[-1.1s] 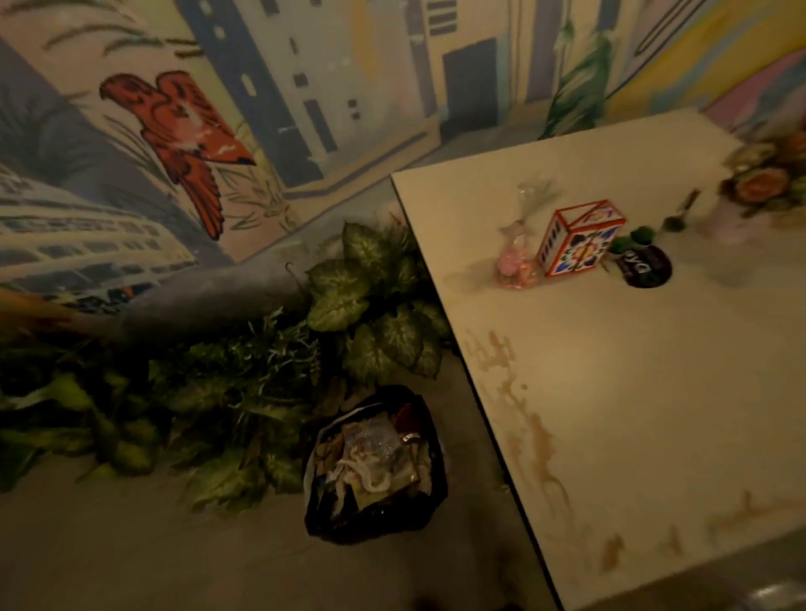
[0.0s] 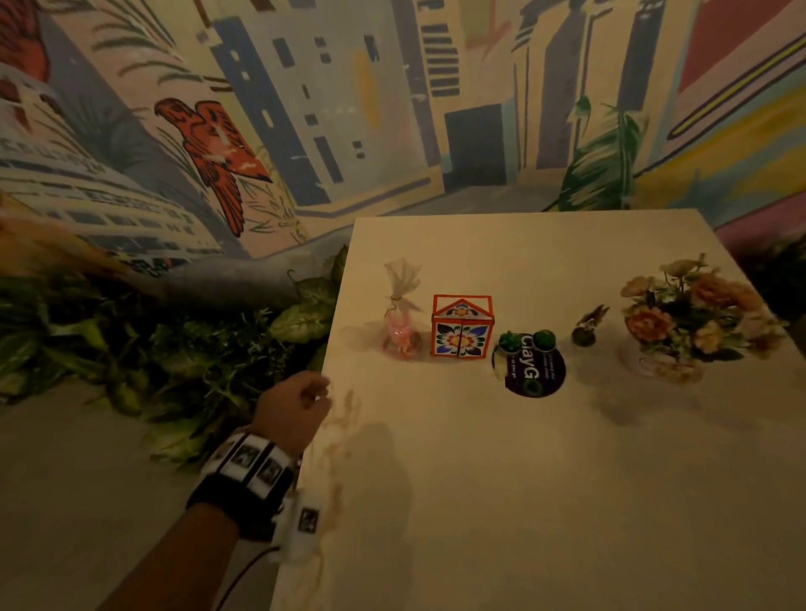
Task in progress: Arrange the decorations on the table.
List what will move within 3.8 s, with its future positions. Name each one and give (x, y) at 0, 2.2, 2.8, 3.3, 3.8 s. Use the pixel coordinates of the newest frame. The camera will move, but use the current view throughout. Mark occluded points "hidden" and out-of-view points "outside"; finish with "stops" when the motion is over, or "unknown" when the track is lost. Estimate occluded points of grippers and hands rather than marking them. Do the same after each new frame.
pink figurine in clear wrap: (401, 328) hidden (362, 291) stops

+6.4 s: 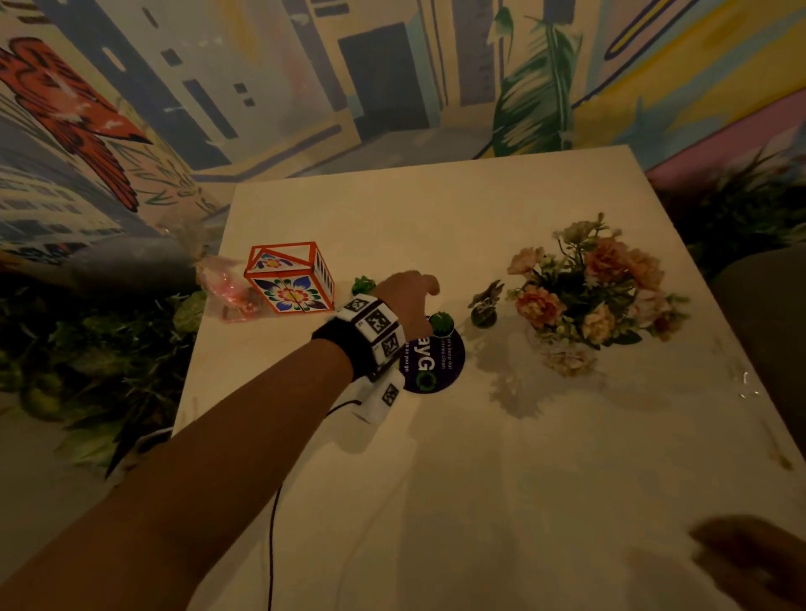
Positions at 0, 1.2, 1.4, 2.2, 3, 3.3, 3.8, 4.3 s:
small round green cactus: (441, 324) (415, 296) (406, 288) (401, 285) (397, 285) stops
miniature signpost ornament: (485, 305) (474, 304) (450, 293) (431, 274) stops
pot of artificial flowers: (592, 296) (592, 296) (592, 296) (592, 296) (592, 296) (592, 296) (571, 284) (532, 265)

